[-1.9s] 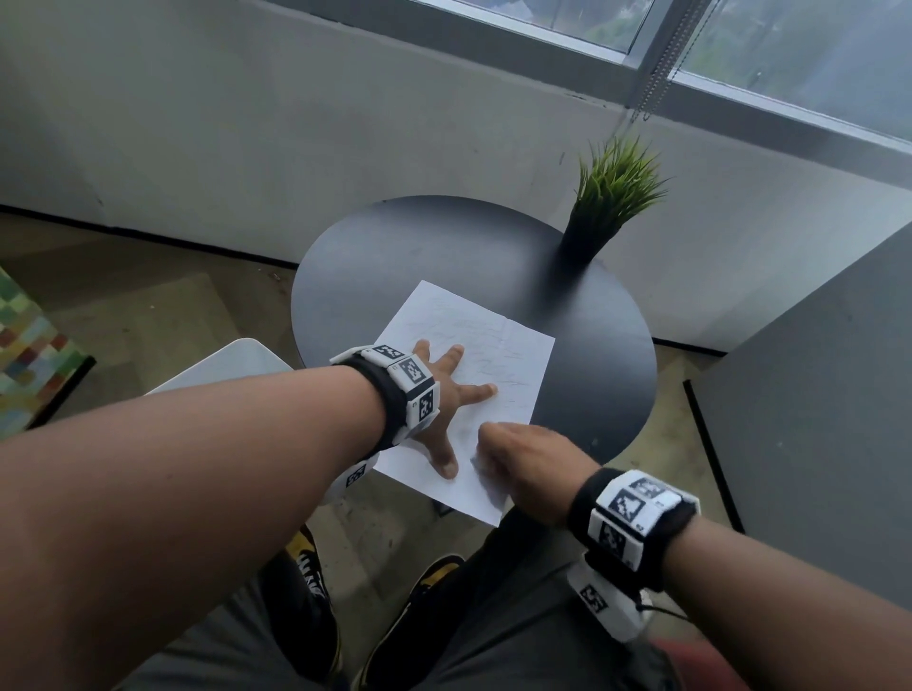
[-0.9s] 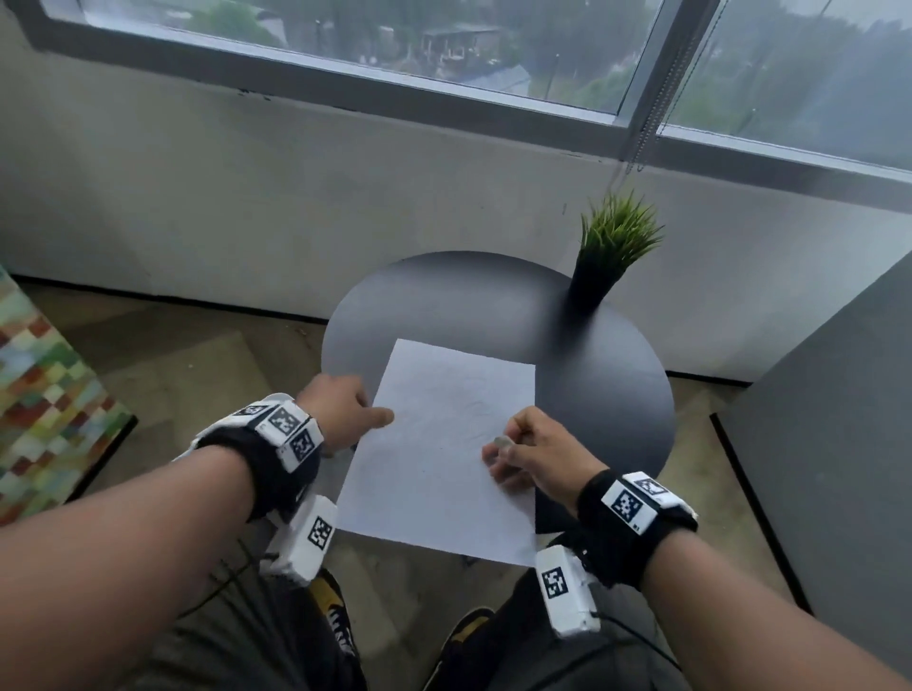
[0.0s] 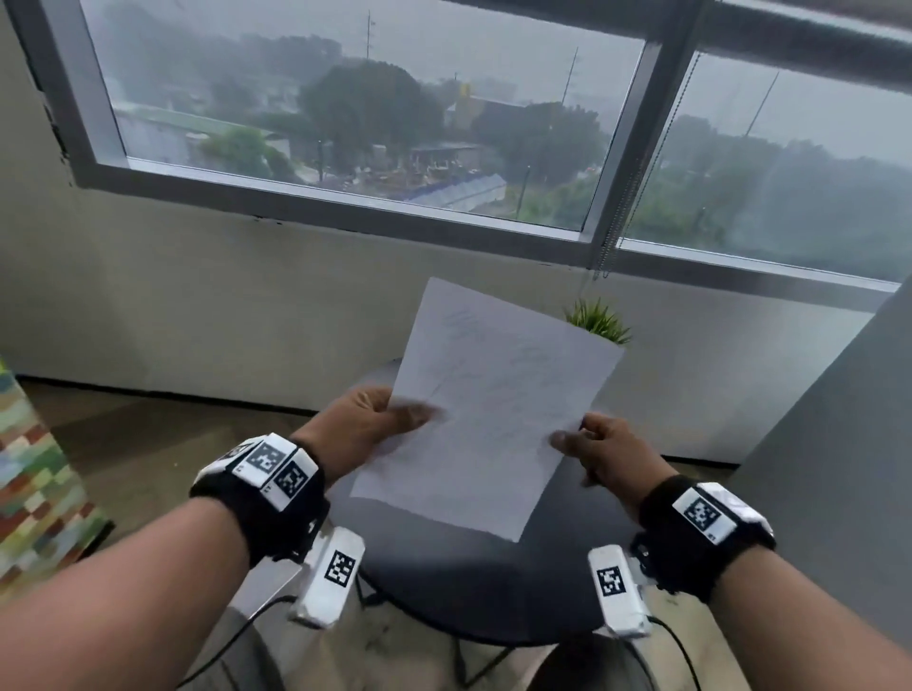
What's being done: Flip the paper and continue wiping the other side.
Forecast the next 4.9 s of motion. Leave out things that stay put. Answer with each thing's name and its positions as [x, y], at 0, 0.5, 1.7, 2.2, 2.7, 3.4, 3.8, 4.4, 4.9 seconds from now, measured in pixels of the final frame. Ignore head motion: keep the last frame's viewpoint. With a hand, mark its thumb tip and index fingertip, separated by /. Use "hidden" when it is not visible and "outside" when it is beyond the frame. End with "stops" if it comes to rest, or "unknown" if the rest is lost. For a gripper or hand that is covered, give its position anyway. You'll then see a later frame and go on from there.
white paper sheet with pencil marks: [484, 407] [470, 420] [467, 533] [470, 529] [470, 528] [490, 535] [497, 540] [497, 541] [499, 554]
small white eraser: hidden hidden [466, 527] [460, 529] [455, 531] [487, 558] [452, 526] [449, 529] hidden
left hand: [442, 413]/[443, 411] [416, 457]/[412, 456] [438, 620]/[441, 510] [441, 616]/[443, 510] [442, 614]/[443, 509] [429, 603]/[423, 500] [436, 614]/[429, 507] [439, 591]/[430, 502] [431, 615]/[429, 501]
right hand: [550, 436]/[568, 448] [539, 435]/[545, 453] [461, 533]/[462, 528] [446, 595]/[447, 593] [453, 529]/[456, 528] [485, 557]/[494, 553] [449, 525]/[451, 520] stops

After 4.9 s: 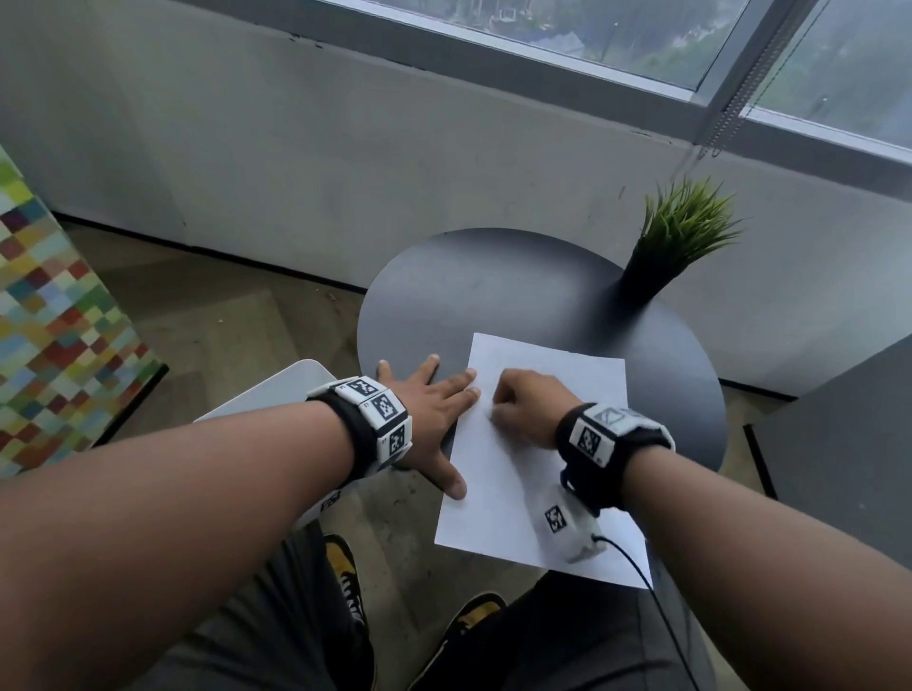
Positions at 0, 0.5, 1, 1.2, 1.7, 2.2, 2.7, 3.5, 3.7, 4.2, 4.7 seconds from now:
left hand: [469, 495]/[474, 387] [470, 490]/[474, 391] [469, 487]/[482, 383] [469, 489]/[482, 384] [469, 489]/[490, 389] [469, 491]/[492, 391] [470, 489]/[500, 395] [467, 497]/[507, 402] [467, 497]/[507, 401] [462, 498]/[504, 401] [490, 497]/[502, 401]
right hand: [497, 408]/[499, 405] [499, 397]/[508, 397] [487, 417]/[488, 411] [461, 453]/[459, 435] [495, 412]/[499, 409] [477, 440]/[476, 429] [498, 430]/[500, 421] [499, 437]/[500, 430] [520, 421]/[522, 419] [480, 467]/[480, 462] [510, 444]/[511, 442]

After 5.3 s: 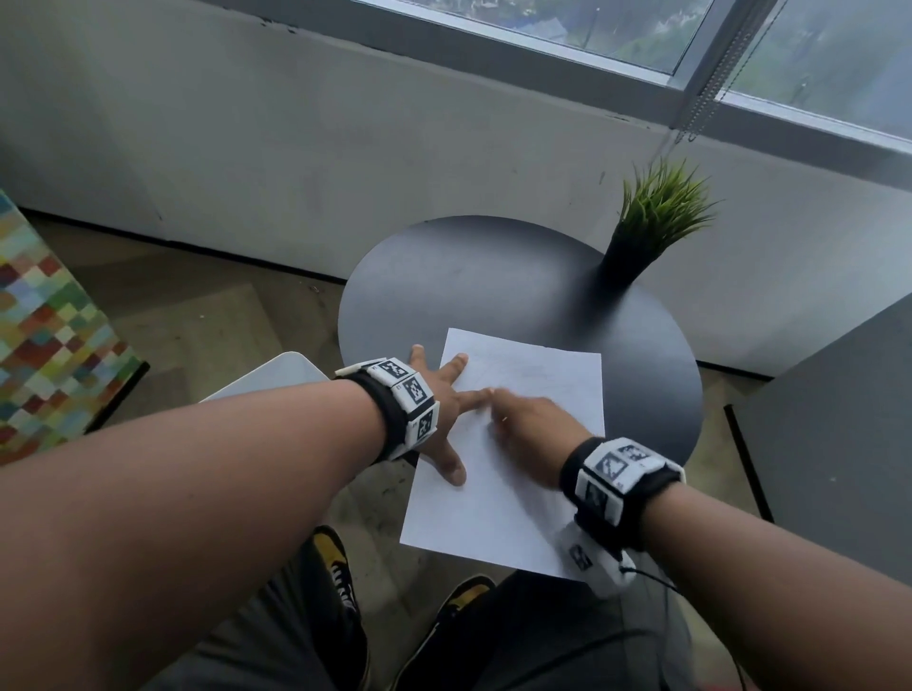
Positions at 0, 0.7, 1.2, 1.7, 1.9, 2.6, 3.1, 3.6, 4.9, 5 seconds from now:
white paper sheet with pencil marks: [516, 446] [517, 446] [515, 437] [516, 435] [516, 431] [513, 419] [515, 415] [512, 416] [504, 431] [503, 433]
right hand: [499, 422]/[497, 418] [479, 457]/[479, 453] [515, 415]/[523, 414] [479, 469]/[490, 468] [515, 416]/[523, 413] [510, 413]/[517, 412] [493, 439]/[503, 435] [521, 403]/[526, 401] [511, 424]/[512, 414] [478, 460]/[485, 456]

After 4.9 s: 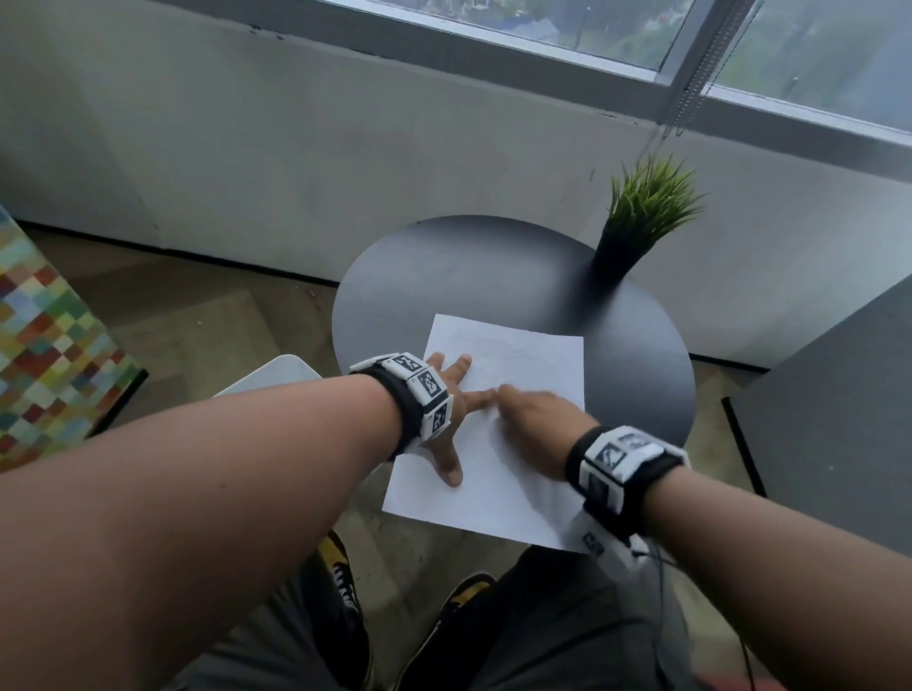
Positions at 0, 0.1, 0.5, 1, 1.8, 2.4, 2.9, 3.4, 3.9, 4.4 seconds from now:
small white eraser: hidden hidden hidden hidden [514, 419] [520, 418] [526, 417] [511, 429] [525, 429] [539, 430]
left hand: [453, 483]/[499, 386] [450, 484]/[496, 387] [447, 485]/[496, 391] [474, 484]/[507, 392] [474, 482]/[516, 390] [472, 488]/[516, 395] [473, 485]/[518, 395] [474, 486]/[520, 394] [474, 491]/[524, 398] [511, 481]/[521, 403]
right hand: [504, 419]/[505, 409] [471, 455]/[479, 450] [495, 439]/[498, 434] [493, 443]/[501, 434] [516, 415]/[514, 411] [504, 453]/[509, 452] [528, 414]/[535, 412] [513, 428]/[515, 418] [514, 437]/[516, 430] [540, 423]/[552, 422]

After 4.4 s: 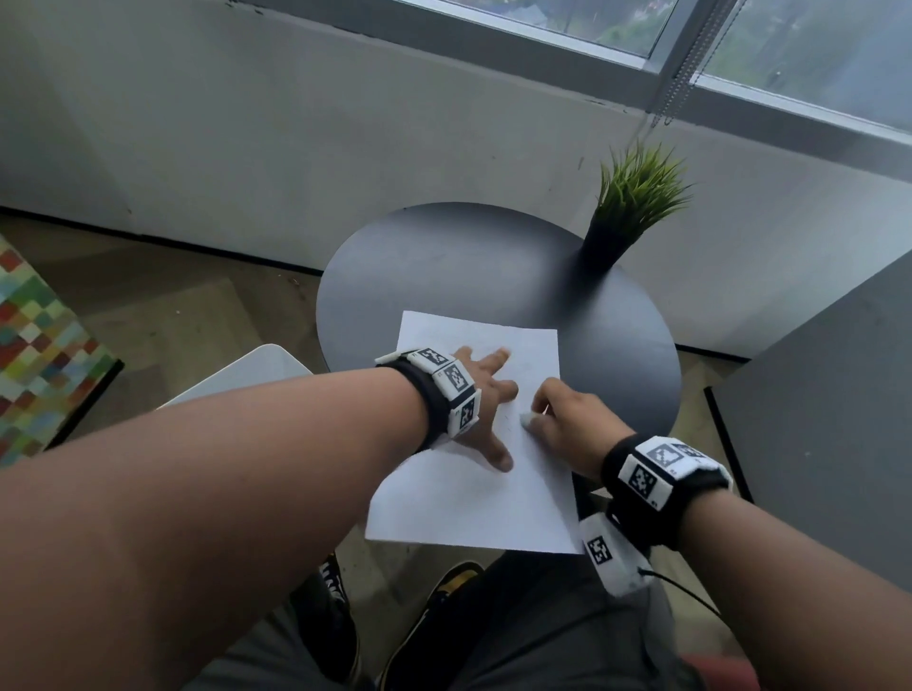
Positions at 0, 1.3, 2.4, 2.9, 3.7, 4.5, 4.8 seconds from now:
white paper sheet with pencil marks: [477, 425] [470, 428] [470, 435] [488, 453] stops
small white eraser: [527, 419] [536, 426] [570, 411] [532, 409] [517, 392] [537, 384] [539, 382]
left hand: [499, 470]/[509, 392] [471, 490]/[539, 397] [484, 476]/[521, 395] [484, 462]/[497, 374] [497, 459]/[523, 363] [496, 459]/[530, 366] [497, 461]/[533, 367]
right hand: [527, 413]/[539, 411] [538, 425]/[543, 422] [568, 407]/[576, 409] [529, 410]/[531, 404] [525, 396]/[525, 395] [537, 384]/[540, 383] [541, 377]/[544, 378]

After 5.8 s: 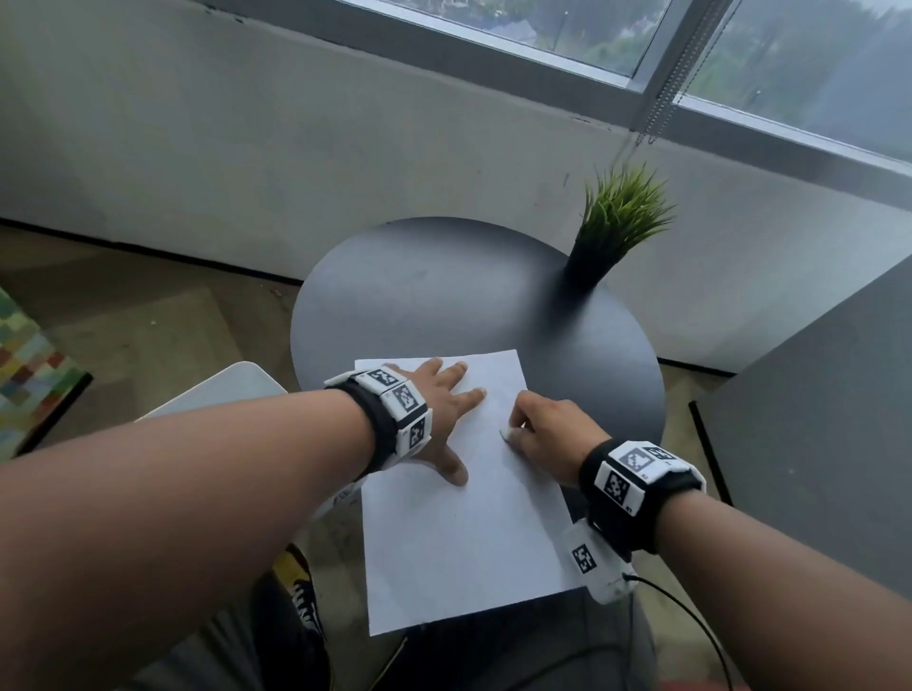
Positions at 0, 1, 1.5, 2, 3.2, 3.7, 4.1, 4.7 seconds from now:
white paper sheet with pencil marks: [456, 476] [451, 473] [455, 471] [452, 472] [453, 464] [457, 460] [458, 460] [463, 453]
small white eraser: [507, 433] [494, 423] [487, 418] hidden hidden [474, 430] [487, 424] [481, 435]
left hand: [464, 480]/[483, 383] [443, 498]/[470, 384] [444, 494]/[472, 381] [445, 493]/[472, 381] [443, 497]/[465, 388] [441, 501]/[468, 388] [442, 499]/[468, 385] [445, 493]/[469, 382]
right hand: [508, 427]/[518, 428] [463, 447]/[462, 446] [488, 415]/[494, 413] [463, 469]/[467, 471] [458, 461]/[468, 457] [476, 427]/[481, 422] [489, 422]/[498, 417] [480, 433]/[489, 428]

